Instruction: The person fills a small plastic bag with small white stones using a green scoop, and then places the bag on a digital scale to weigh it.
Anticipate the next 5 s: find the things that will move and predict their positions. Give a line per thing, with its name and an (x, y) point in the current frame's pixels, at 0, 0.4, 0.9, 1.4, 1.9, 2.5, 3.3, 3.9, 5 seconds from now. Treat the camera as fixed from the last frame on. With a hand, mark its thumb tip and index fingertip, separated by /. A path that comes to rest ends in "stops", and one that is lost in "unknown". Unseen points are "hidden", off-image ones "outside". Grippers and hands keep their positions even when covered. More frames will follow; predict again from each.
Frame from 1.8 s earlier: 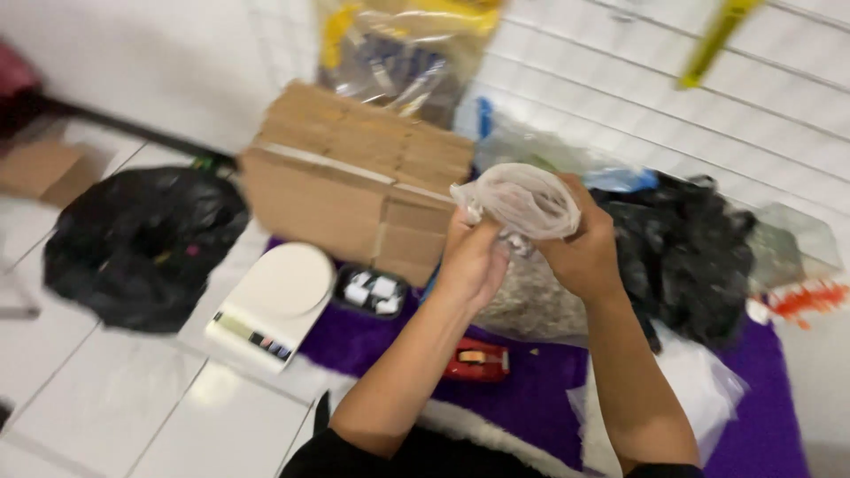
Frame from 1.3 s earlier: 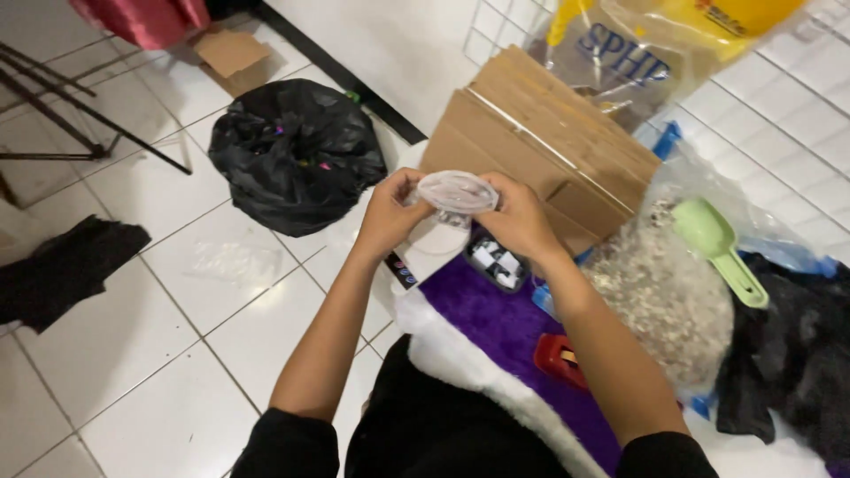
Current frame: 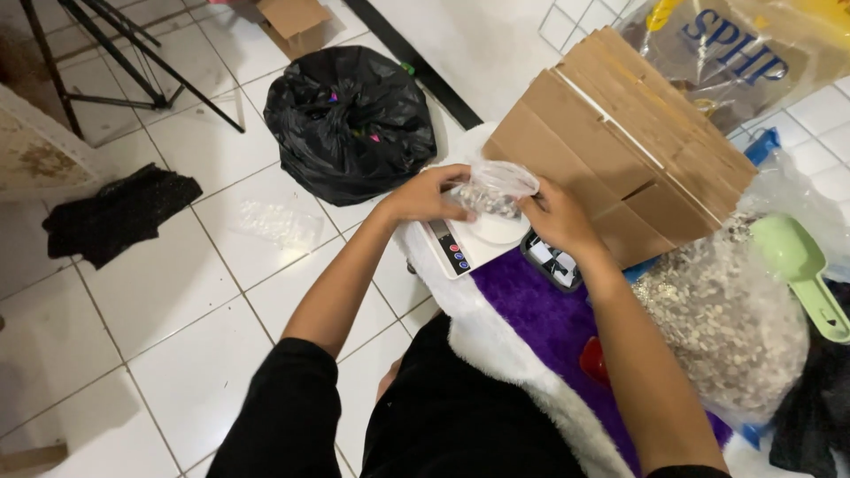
small clear bag of white stones: (491, 191) (498, 191) (496, 190) (499, 190) (501, 190) (502, 191) (503, 193) (527, 195) (507, 197)
left hand: (471, 221)/(482, 175) (463, 251)/(478, 169) (452, 179)/(458, 159) (451, 176)/(466, 179) (452, 175)/(473, 185) (441, 166)/(474, 175) (427, 168)/(472, 167) stops
right hand: (515, 195)/(518, 175) (515, 195)/(518, 177) (516, 192)/(521, 173) (519, 194)/(526, 184) (522, 194)/(526, 178) (526, 192)/(526, 175) (522, 193)/(518, 181) (559, 206)/(549, 178) (521, 215)/(533, 172)

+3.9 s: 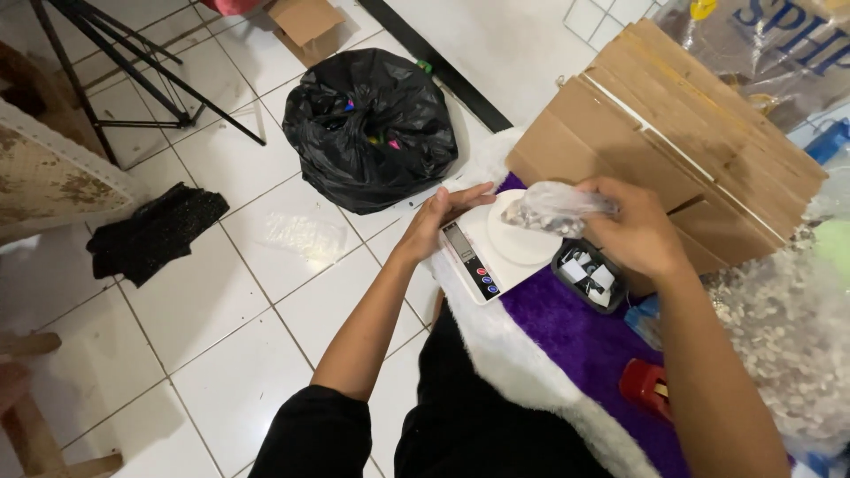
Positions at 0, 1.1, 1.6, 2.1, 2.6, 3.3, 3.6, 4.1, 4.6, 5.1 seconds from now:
small clear bag of white stones: (551, 210) (529, 214) (531, 213) (529, 214) (530, 214) (532, 213) (532, 213) (533, 213) (747, 306) outside
left hand: (438, 189)/(489, 184) (441, 188)/(489, 183) (440, 187)/(488, 183) (439, 186)/(488, 182) (438, 186)/(488, 183) (437, 184)/(490, 183) (436, 184)/(490, 183) (433, 180)/(487, 178) (696, 330)/(707, 292) outside/(825, 257)
right hand: (588, 221)/(575, 191) (545, 233)/(557, 184) (548, 240)/(561, 184) (551, 242)/(566, 184) (555, 238)/(569, 183) (559, 237)/(568, 185) (552, 238)/(560, 181) (548, 222)/(546, 201) (767, 323)/(789, 291) outside

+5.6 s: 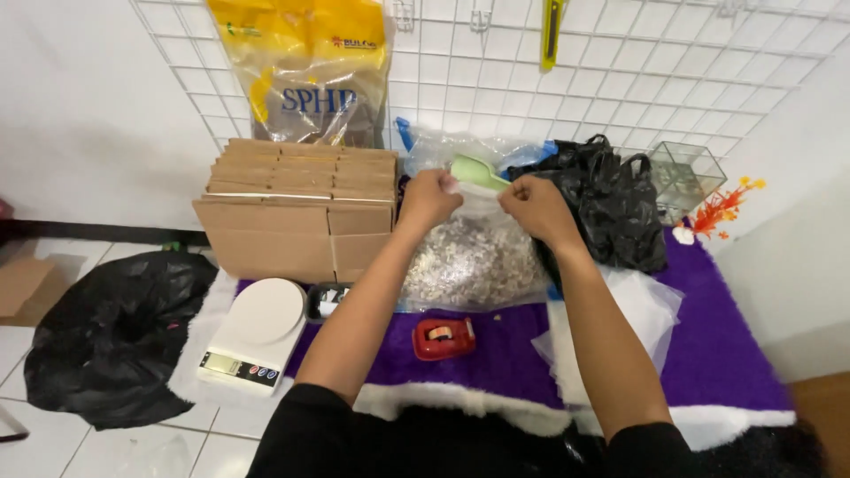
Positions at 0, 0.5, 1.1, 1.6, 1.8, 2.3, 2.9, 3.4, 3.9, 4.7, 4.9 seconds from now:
small clear bag of white stones: (475, 212) (487, 202) (501, 195) (506, 175) (501, 172) (503, 170) (515, 165) (506, 178) (491, 177) (494, 185) (493, 187)
left hand: (465, 202)/(454, 187) (480, 172)/(480, 168) (497, 165)/(494, 154) (496, 132)/(490, 140) (496, 121)/(487, 130) (495, 146)/(481, 123) (507, 151)/(517, 150) (518, 176)/(512, 141) (485, 223)/(485, 211) (486, 231)/(482, 222) (486, 223)/(477, 224)
right hand: (502, 199)/(503, 206) (513, 187)/(516, 197) (540, 161)/(537, 163) (545, 135)/(542, 145) (514, 143)/(525, 131) (544, 124)/(534, 120) (560, 124)/(549, 112) (515, 215)/(518, 178) (508, 202)/(507, 192) (492, 215)/(488, 205) (496, 220)/(491, 215)

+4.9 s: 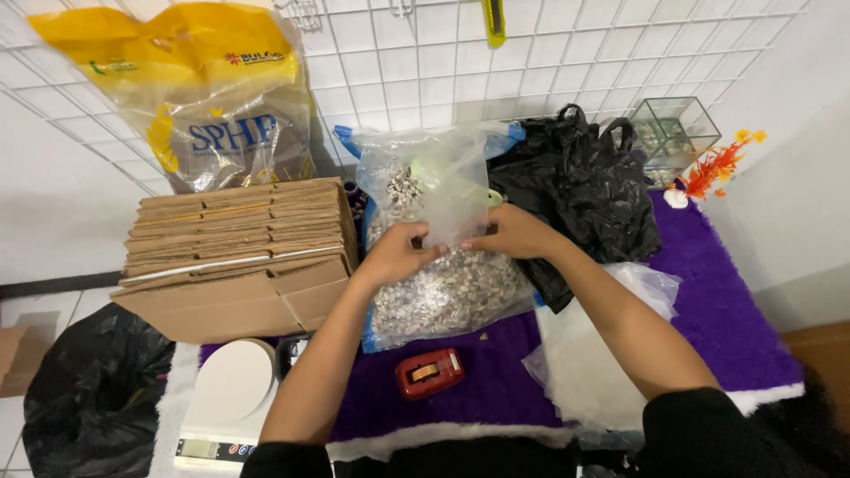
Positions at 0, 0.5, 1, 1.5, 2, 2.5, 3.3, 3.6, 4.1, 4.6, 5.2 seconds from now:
small clear bag of white stones: (454, 206) (467, 259) (474, 272) (467, 231) (474, 211) (459, 210) (457, 214) (453, 218) (456, 236) (452, 231) (452, 244)
left hand: (452, 253)/(443, 253) (434, 250)/(443, 244) (448, 266)/(450, 265) (435, 268)/(445, 250) (451, 236)/(447, 227) (439, 217)/(403, 184) (466, 243)/(461, 214) (458, 234)/(453, 217) (456, 250)/(452, 230) (454, 258)/(439, 238) (450, 269)/(439, 242)
right hand: (464, 245)/(459, 234) (481, 238)/(468, 238) (479, 258)/(471, 254) (474, 237)/(476, 242) (484, 218)/(479, 214) (463, 217)/(491, 178) (462, 213)/(453, 203) (458, 230)/(457, 222) (456, 246)/(461, 233) (460, 257)/(461, 237) (459, 262)/(461, 240)

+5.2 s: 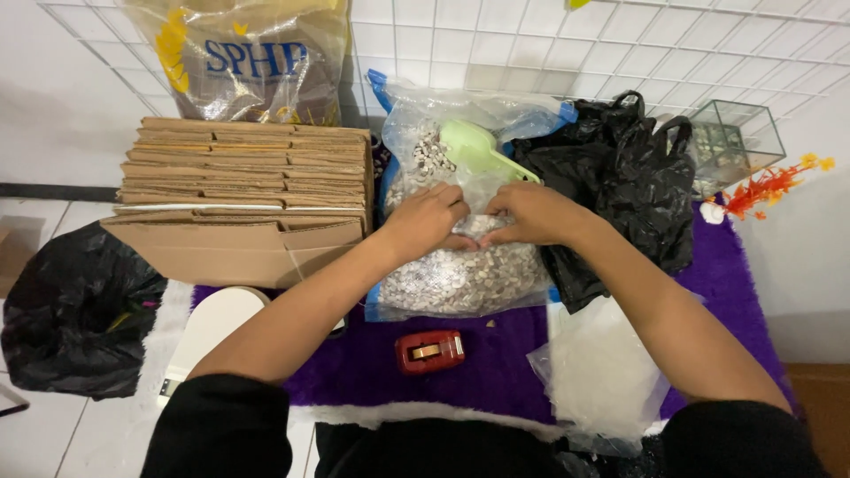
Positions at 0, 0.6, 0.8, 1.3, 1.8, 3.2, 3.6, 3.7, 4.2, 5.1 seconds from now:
left hand: (470, 247)/(462, 216) (470, 249)/(458, 220) (471, 248)/(461, 220) (473, 246)/(469, 231) (463, 229)/(453, 201) (458, 238)/(462, 230) (459, 227)/(460, 204) (459, 233)/(457, 211) (463, 239)/(460, 212) (483, 222)/(485, 190)
right hand: (483, 242)/(488, 218) (485, 247)/(494, 223) (485, 247)/(490, 224) (486, 236)/(501, 237) (471, 226)/(469, 197) (482, 226)/(469, 205) (477, 232)/(469, 210) (476, 231)/(467, 208) (486, 227)/(480, 208) (487, 220)/(490, 202)

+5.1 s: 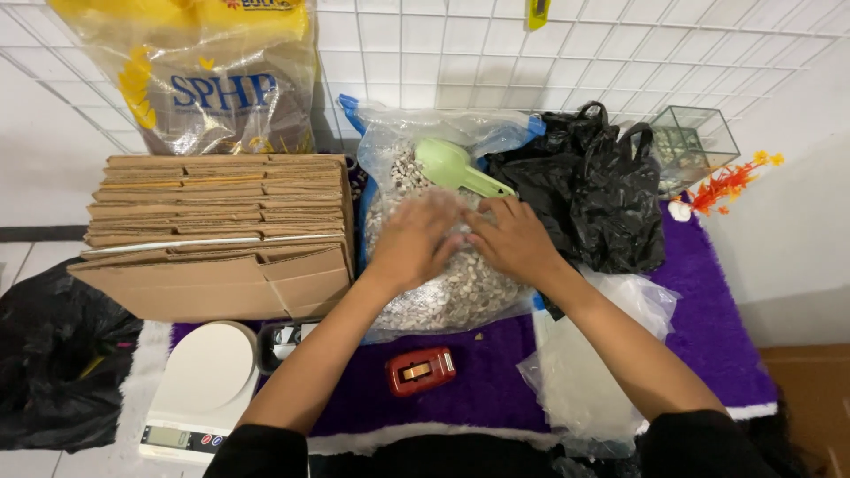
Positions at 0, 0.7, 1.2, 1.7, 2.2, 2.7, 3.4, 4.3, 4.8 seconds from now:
small clear bag of white stones: (464, 226) (447, 231) (448, 234) (448, 236) (449, 239) (444, 234) (454, 250) (444, 245) (448, 245)
black plastic bag: (600, 189) (604, 176) (472, 103) (432, 149) (422, 160) (415, 159) (420, 166) (427, 202) (428, 199)
left hand: (462, 238)/(462, 207) (461, 250)/(456, 216) (449, 174)/(424, 157) (457, 247)/(391, 203) (441, 217)/(440, 218) (432, 218)/(440, 221) (430, 232)/(436, 222) (434, 282)/(440, 276) (430, 263)/(433, 257)
right hand: (466, 235)/(467, 217) (642, 188)/(656, 182) (446, 203)/(447, 205) (468, 207)/(466, 208) (456, 241)/(456, 230) (458, 246)/(452, 225) (470, 266)/(468, 240) (450, 254)/(449, 237) (453, 255)/(450, 230)

